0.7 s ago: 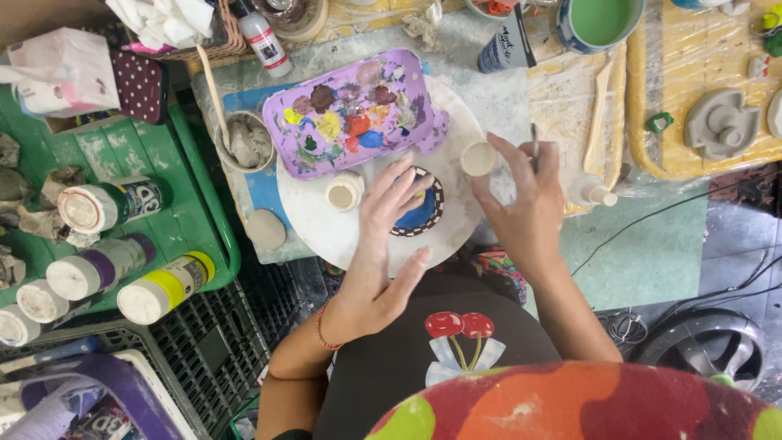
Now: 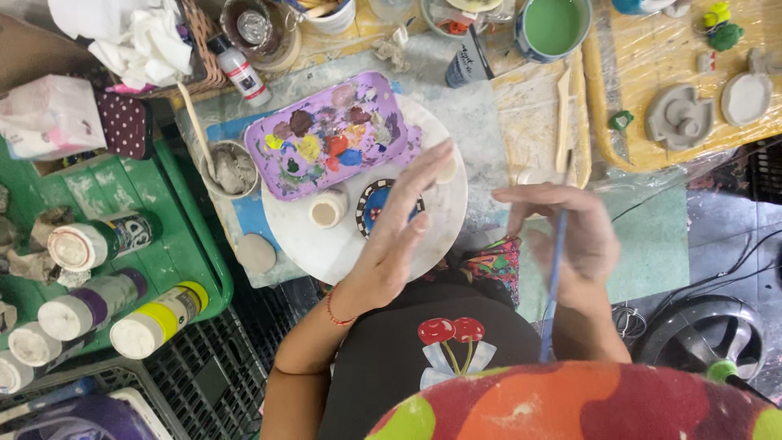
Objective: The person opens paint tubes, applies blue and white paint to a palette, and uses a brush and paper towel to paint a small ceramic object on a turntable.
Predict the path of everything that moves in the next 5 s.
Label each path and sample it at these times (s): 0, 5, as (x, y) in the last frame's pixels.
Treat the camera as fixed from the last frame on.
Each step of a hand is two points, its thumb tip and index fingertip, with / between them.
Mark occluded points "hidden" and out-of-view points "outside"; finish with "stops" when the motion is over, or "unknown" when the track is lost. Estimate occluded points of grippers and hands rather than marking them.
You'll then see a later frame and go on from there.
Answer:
blue-handled paintbrush: (557, 254) (394, 254)
left hand: (423, 220)/(444, 159) (137, 58)/(139, 58)
right hand: (530, 231)/(537, 200) (353, 162)/(392, 186)

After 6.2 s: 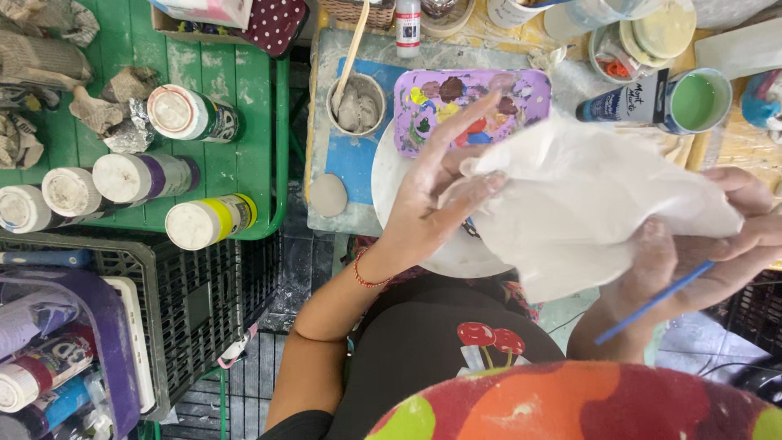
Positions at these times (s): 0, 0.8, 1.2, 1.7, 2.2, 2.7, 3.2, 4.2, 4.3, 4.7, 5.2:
blue-handled paintbrush: (660, 299) (604, 282) (579, 274) (570, 274) (543, 278) (541, 280) (563, 282) (583, 305) (594, 312) (612, 318) (592, 306)
white paper tissue: (580, 202) (548, 215) (530, 219) (520, 216) (521, 209) (517, 206) (516, 220) (509, 236) (508, 241) (502, 254) (502, 254)
left hand: (493, 194)/(484, 111) (475, 221)/(494, 211) (460, 233)/(476, 229) (467, 241)/(457, 259) (467, 237)/(481, 223) (470, 238)/(482, 222) (458, 240)/(486, 229) (477, 256)/(482, 238) (474, 257)/(482, 241) (446, 254)/(477, 243) (473, 267)/(487, 248)
right hand: (651, 217)/(713, 231) (629, 281)/(638, 266) (581, 260)/(586, 242) (571, 267)/(581, 249) (519, 258)/(532, 255) (517, 258)/(527, 249) (545, 267)/(555, 260) (547, 286)/(562, 277) (560, 296)/(566, 286) (582, 304)/(581, 289) (564, 290)/(565, 275)

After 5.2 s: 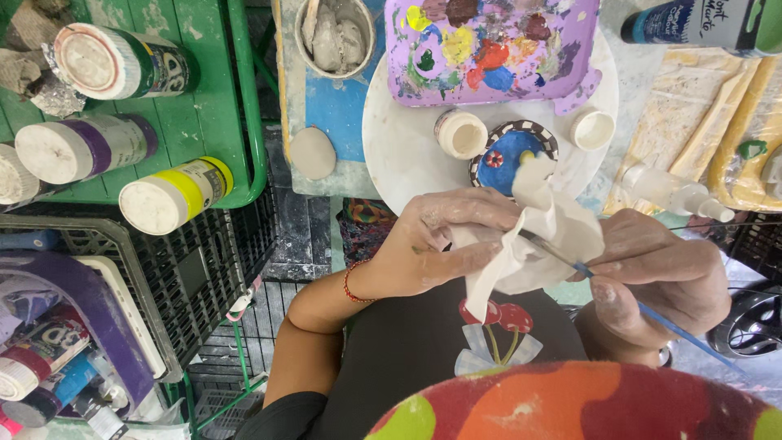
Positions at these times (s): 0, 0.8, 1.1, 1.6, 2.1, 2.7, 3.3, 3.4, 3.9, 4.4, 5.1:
blue-handled paintbrush: (635, 303) (593, 307) (618, 312) (591, 307) (601, 311) (613, 313) (620, 315) (624, 315) (618, 315) (596, 311) (603, 312)
left hand: (490, 253)/(509, 230) (493, 254)/(501, 222) (489, 253)/(497, 222) (493, 265)/(509, 227) (497, 267)/(512, 228) (502, 278)/(515, 237) (502, 278)/(513, 241) (504, 276)/(514, 238) (497, 273)/(507, 239) (493, 272)/(501, 226) (490, 272)/(500, 229)
right hand: (601, 281)/(603, 263) (561, 295)/(592, 284) (586, 301)/(590, 292) (561, 290)/(588, 284) (571, 295)/(569, 296) (577, 293)/(588, 290) (581, 289)/(603, 276) (583, 290)/(604, 276) (575, 290)/(589, 283) (556, 290)/(577, 282) (549, 283)/(584, 281)

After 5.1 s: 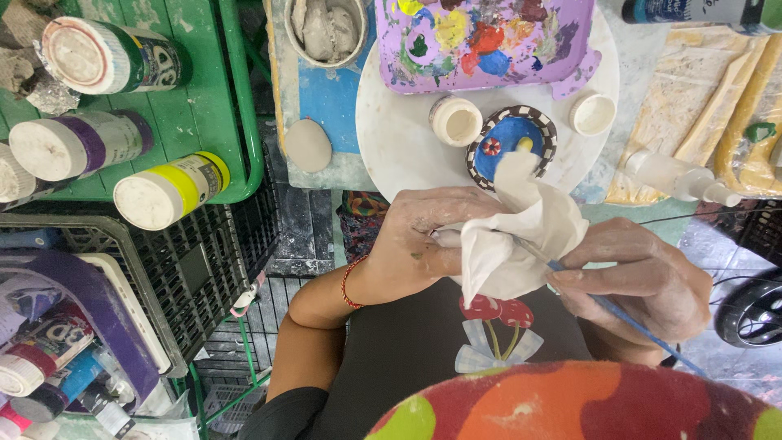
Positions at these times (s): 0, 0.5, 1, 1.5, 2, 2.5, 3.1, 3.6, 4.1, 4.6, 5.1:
blue-handled paintbrush: (605, 302) (640, 286) (642, 281) (639, 277) (664, 271) (666, 290) (665, 213) (661, 204) (630, 252) (514, 225) (511, 222)
white paper tissue: (519, 235) (527, 232) (527, 234) (524, 230) (521, 214) (512, 233) (388, 248) (422, 184) stops
small white paint jar: (456, 121) (456, 121) (456, 121) (456, 121) (456, 121) (456, 121) (456, 121) (456, 125) (471, 143) (466, 142) (463, 145)
left hand: (488, 262)/(498, 218) (496, 258)/(507, 211) (494, 259)/(504, 213) (494, 259)/(504, 214) (451, 231)/(484, 200) (483, 252)/(495, 231) (388, 226)/(392, 235) (457, 171)/(424, 124) (465, 179)/(461, 134) stops
right hand: (549, 273)/(585, 270) (565, 258)/(593, 253) (572, 260)/(601, 252) (574, 260)/(604, 248) (637, 276)/(657, 250) (580, 266)/(602, 246) (653, 206)/(656, 198) (663, 209)/(664, 196) (592, 242)/(609, 223) (468, 204)/(493, 189) (461, 208)/(484, 188)

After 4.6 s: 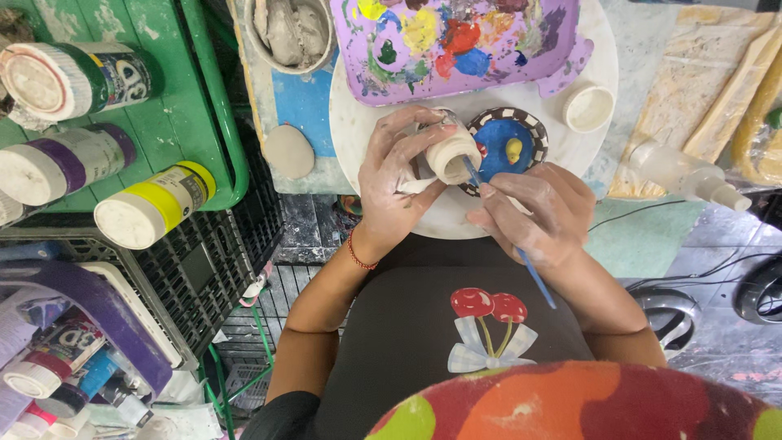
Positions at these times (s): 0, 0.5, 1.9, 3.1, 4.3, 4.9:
blue-handled paintbrush: (507, 232) (505, 228) (674, 195) (666, 69) (658, 79) (661, 85)
small white paint jar: (448, 150) (446, 152) (444, 140) (438, 150) (432, 134) (433, 134)
left hand: (461, 176)/(445, 130) (459, 177)/(444, 132) (451, 156)/(419, 117) (465, 179)/(440, 147) (452, 163)/(427, 135) (454, 160)/(427, 136)
right hand: (459, 209)/(484, 194) (453, 212)/(475, 192) (705, 201)/(685, 192) (714, 58)/(678, 67) (684, 73)/(660, 76) (678, 78)/(655, 82)

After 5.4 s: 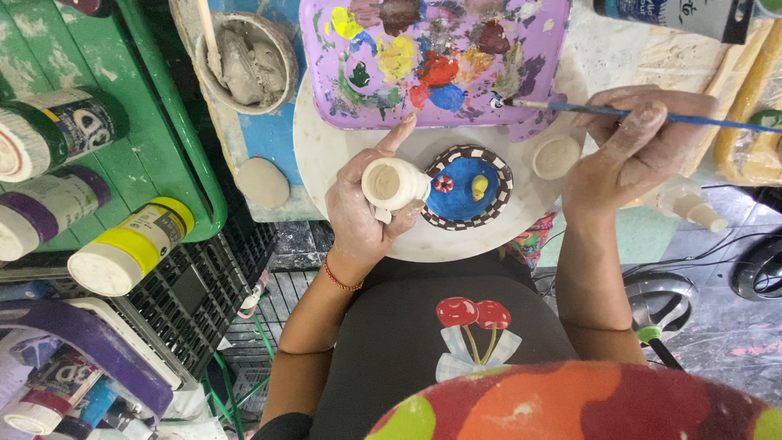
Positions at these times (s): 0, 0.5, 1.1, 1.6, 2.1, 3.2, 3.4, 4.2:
blue-handled paintbrush: (641, 116) (638, 123) (629, 135) (637, 123) (627, 129) (610, 158) (611, 159) (635, 128)
left hand: (424, 198)/(397, 169) (425, 201)/(401, 174) (422, 195)/(396, 172) (421, 196)/(392, 161) (419, 201)/(390, 152) (424, 195)/(397, 161) stops
right hand: (653, 112)/(639, 108) (650, 118)/(640, 110) (632, 134)/(634, 122) (642, 118)/(635, 112) (634, 125)/(630, 116) (598, 162)/(623, 137) (606, 163)/(623, 137) (639, 126)/(637, 115)

